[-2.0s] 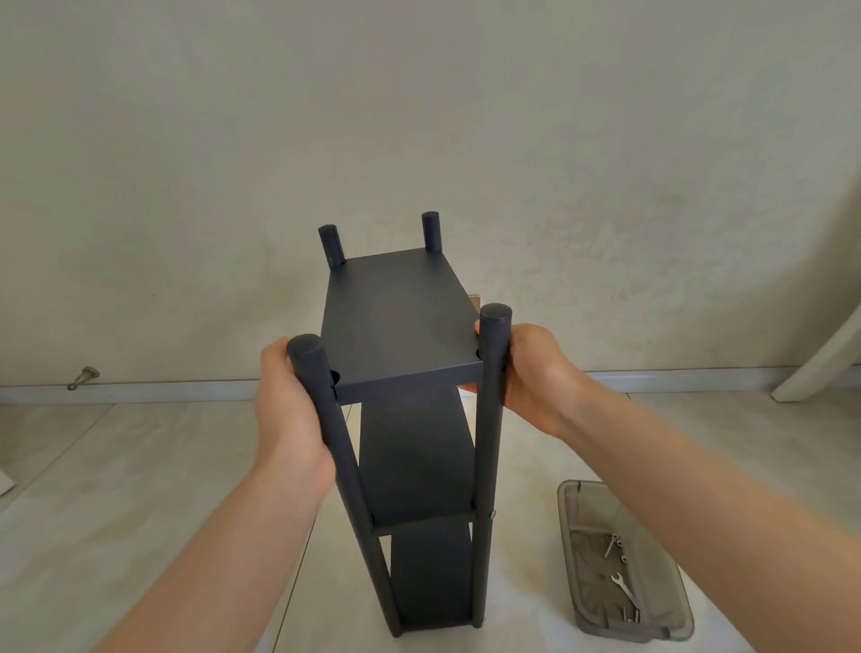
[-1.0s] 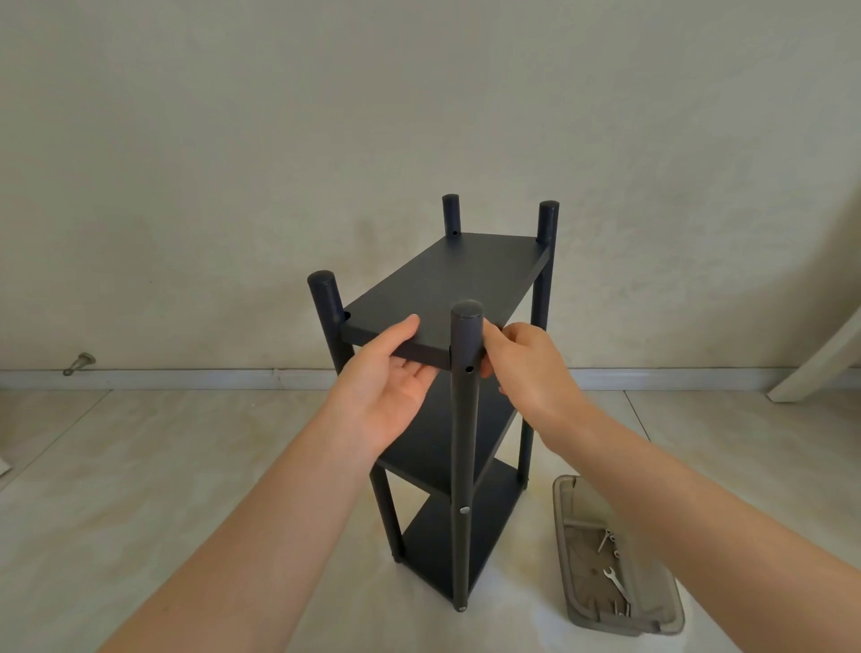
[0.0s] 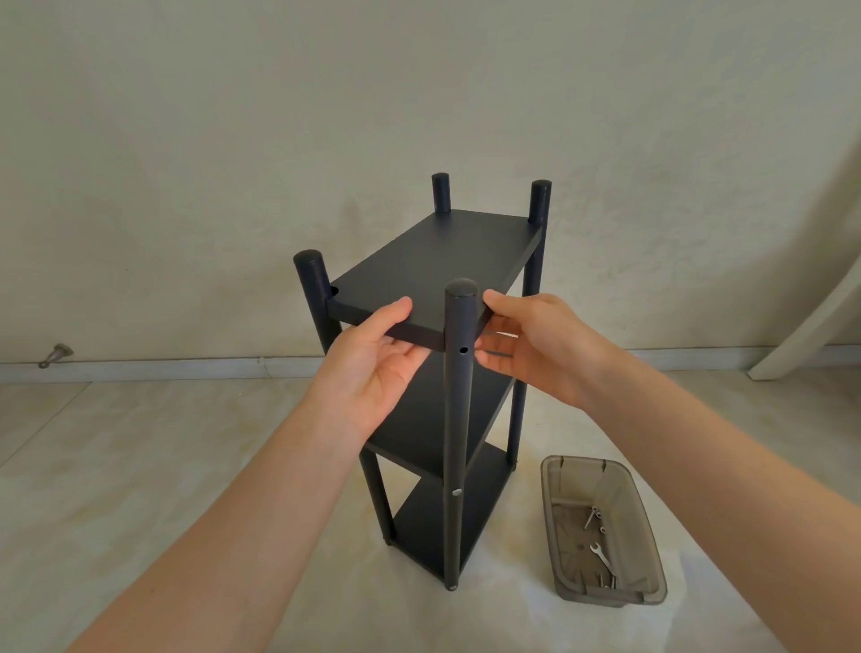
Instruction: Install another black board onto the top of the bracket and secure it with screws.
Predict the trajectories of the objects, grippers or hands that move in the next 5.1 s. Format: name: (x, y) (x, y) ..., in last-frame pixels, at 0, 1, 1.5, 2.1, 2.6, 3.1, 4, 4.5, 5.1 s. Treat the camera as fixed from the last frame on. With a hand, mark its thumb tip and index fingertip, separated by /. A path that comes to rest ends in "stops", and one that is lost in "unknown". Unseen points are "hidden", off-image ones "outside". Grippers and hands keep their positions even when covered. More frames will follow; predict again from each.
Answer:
black board: (437, 265) (432, 266) (436, 266) (440, 267) (448, 272) (447, 272) (457, 275) stops
translucent gray plastic box: (601, 532) (601, 532) (601, 532) (601, 532) (598, 524) (563, 550) (533, 582) stops
left hand: (416, 305)/(411, 298) (407, 304)/(401, 298) (413, 307)/(407, 299) (419, 302)/(424, 303) (437, 314)/(452, 317) (442, 315)/(458, 314) (441, 324)/(461, 323) (423, 315)/(452, 341) (450, 324)/(461, 325)
right hand: (481, 298)/(472, 317) (473, 296)/(466, 315) (474, 298)/(468, 309) (524, 412)/(523, 429) (549, 540)/(558, 556) (522, 588)/(526, 585) (515, 561)/(512, 566) (500, 563)/(495, 543) (507, 584)/(498, 568)

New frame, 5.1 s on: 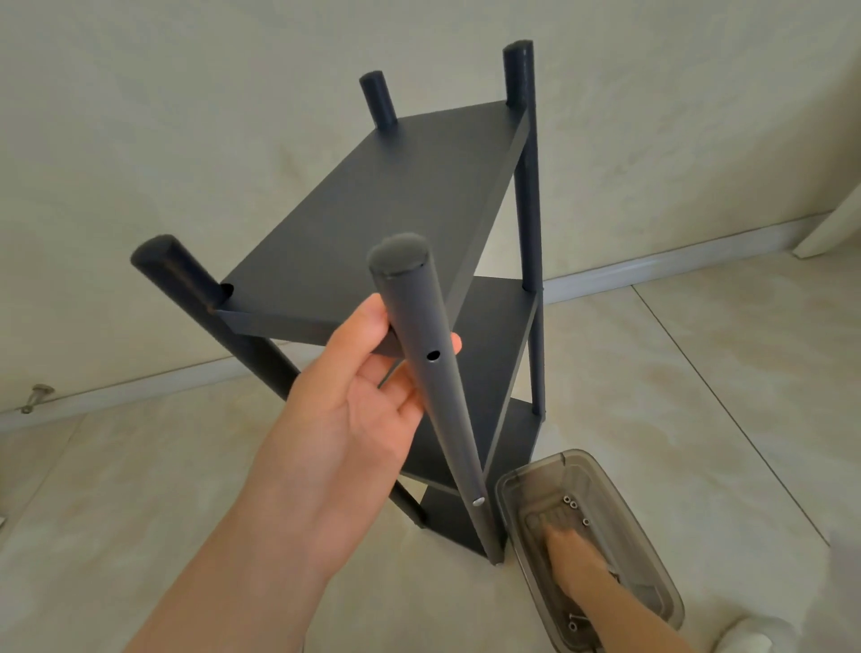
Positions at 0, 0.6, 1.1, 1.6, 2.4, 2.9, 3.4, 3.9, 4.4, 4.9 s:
black board: (387, 215) (358, 209) (342, 219) (343, 221) (338, 224) (336, 226) (337, 227) (349, 220) stops
silver bolt: hidden hidden (448, 436) (457, 409) (436, 399) (437, 380) (442, 372) (440, 372) (443, 364) (433, 361)
left hand: (399, 306)/(420, 303) (384, 309)/(417, 285) (384, 315)/(438, 302) (389, 302)/(434, 308) (385, 297)/(441, 313) (389, 296)/(439, 327) (393, 300)/(437, 323) (391, 304)/(435, 303) (392, 304)/(439, 294) (390, 307)/(434, 294)
right hand: (556, 548)/(543, 530) (551, 433)/(547, 419) (475, 445)/(481, 452) (467, 439)/(469, 434) (444, 430)/(445, 431) (440, 393)/(439, 401) (441, 389)/(436, 388) (436, 379)/(428, 381) (436, 373)/(432, 366) (438, 368)/(438, 366)

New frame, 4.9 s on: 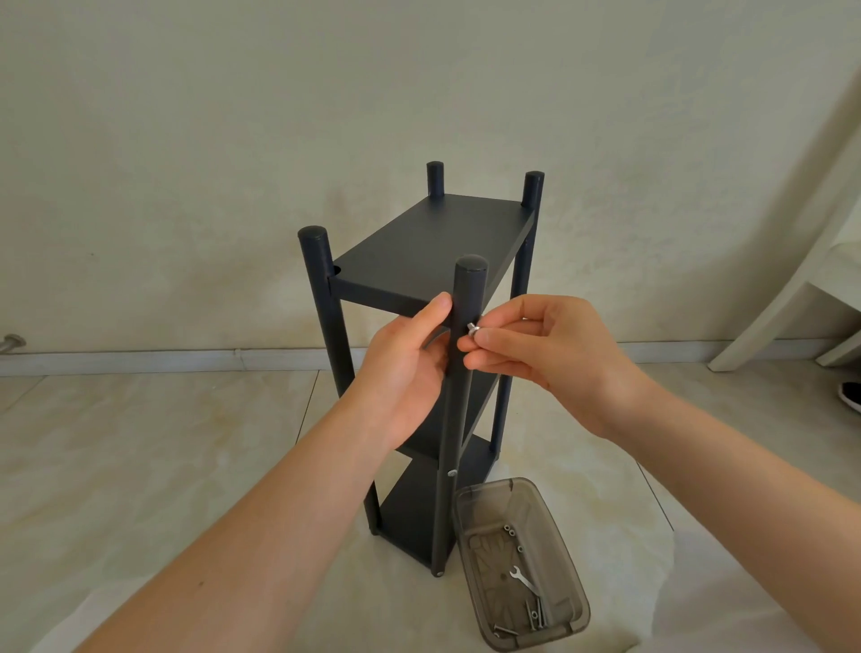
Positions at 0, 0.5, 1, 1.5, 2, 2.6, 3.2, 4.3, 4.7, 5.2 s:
silver bolt: (472, 329) (471, 328) (464, 329) (462, 329) (463, 330) (466, 330) (461, 329) (449, 331) (451, 329) (459, 328)
left hand: (444, 301)/(465, 303) (442, 296)/(470, 296) (438, 294)/(465, 296) (439, 295)/(466, 304) (438, 279)/(443, 294) (436, 283)/(447, 292) (431, 285)/(449, 290) (467, 342)/(446, 284) (452, 332)/(458, 299) (459, 328)/(467, 301)
right hand: (475, 333)/(474, 333) (474, 328)/(478, 334) (464, 326)/(470, 331) (460, 329)/(466, 329) (460, 329)/(467, 327) (463, 325)/(479, 325) (456, 335)/(467, 256) (444, 333)/(453, 258) (453, 329)/(456, 267) (469, 245)/(453, 270)

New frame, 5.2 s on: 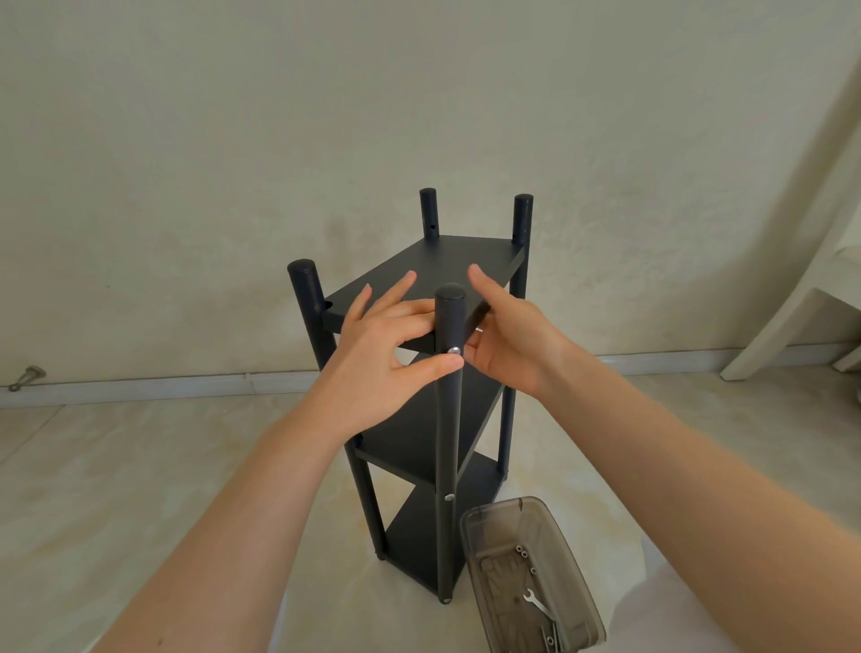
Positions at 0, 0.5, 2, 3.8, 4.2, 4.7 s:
black board: (428, 276) (425, 270) (418, 270) (462, 291) (457, 289) (430, 286)
small silver nut: hidden hidden hidden hidden (517, 553) (495, 454)
right hand: (462, 270)/(449, 293) (448, 297)/(427, 299) (446, 294)/(428, 298) (533, 578)/(527, 568) (518, 544)/(517, 560) (502, 447)/(493, 455)

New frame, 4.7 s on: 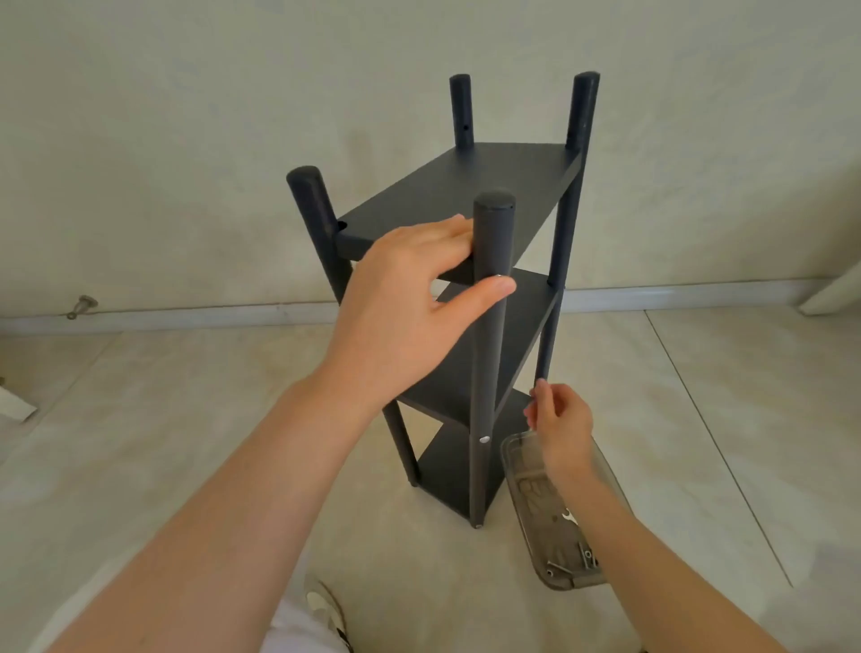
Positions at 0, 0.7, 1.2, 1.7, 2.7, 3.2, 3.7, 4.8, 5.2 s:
black shelf rack: (471, 357) (445, 356) (370, 330) (327, 359) (372, 401) (376, 417) (383, 431) (408, 437) (408, 439)
black board: (464, 193) (407, 190) (266, 173) (162, 259) (232, 438) (244, 459) (240, 457) (259, 478) (255, 482)
left hand: (507, 275)/(497, 261) (454, 264)/(449, 229) (290, 197)/(294, 194) (154, 281)/(156, 290) (228, 506)/(237, 497) (235, 536)/(246, 530) (237, 539)/(235, 513) (255, 396)/(241, 406) (248, 399)/(235, 403)
right hand: (542, 385)/(531, 393) (475, 332)/(454, 349) (368, 279)/(353, 298) (287, 316)/(283, 340) (312, 439)/(318, 456) (321, 460)/(332, 476) (288, 413)/(299, 421) (266, 394)/(277, 393) (265, 393)/(277, 394)

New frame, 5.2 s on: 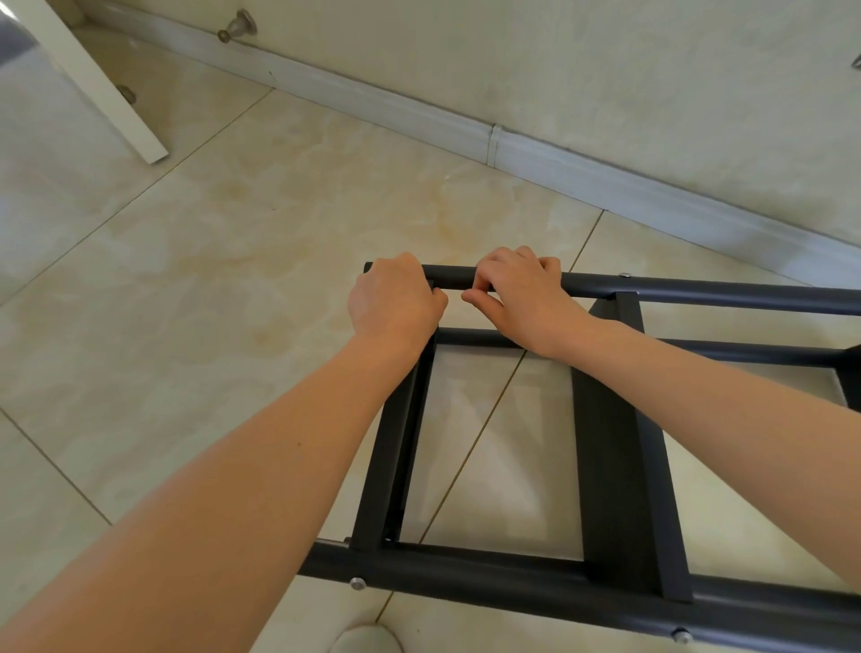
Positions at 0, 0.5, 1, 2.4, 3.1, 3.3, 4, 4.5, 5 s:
black shelf rack: (623, 444) (625, 436) (624, 463) (600, 436) (609, 426) (610, 422) stops
black board: (400, 424) (401, 416) (401, 403) (395, 411) (402, 411) (404, 408) stops
left hand: (428, 280)/(409, 281) (434, 288)/(406, 291) (410, 467)/(411, 416) (370, 599)/(382, 503) (382, 578)/(400, 459) (386, 574)/(398, 460) (383, 574)/(398, 466) (388, 570)/(399, 470) (387, 570)/(400, 480)
right hand: (461, 287)/(480, 298) (465, 287)/(484, 299) (464, 360)/(470, 370) (384, 497)/(383, 522) (414, 520)/(401, 505) (407, 513)/(396, 506) (385, 521)/(380, 530) (379, 519)/(378, 530) (377, 534)/(377, 546)

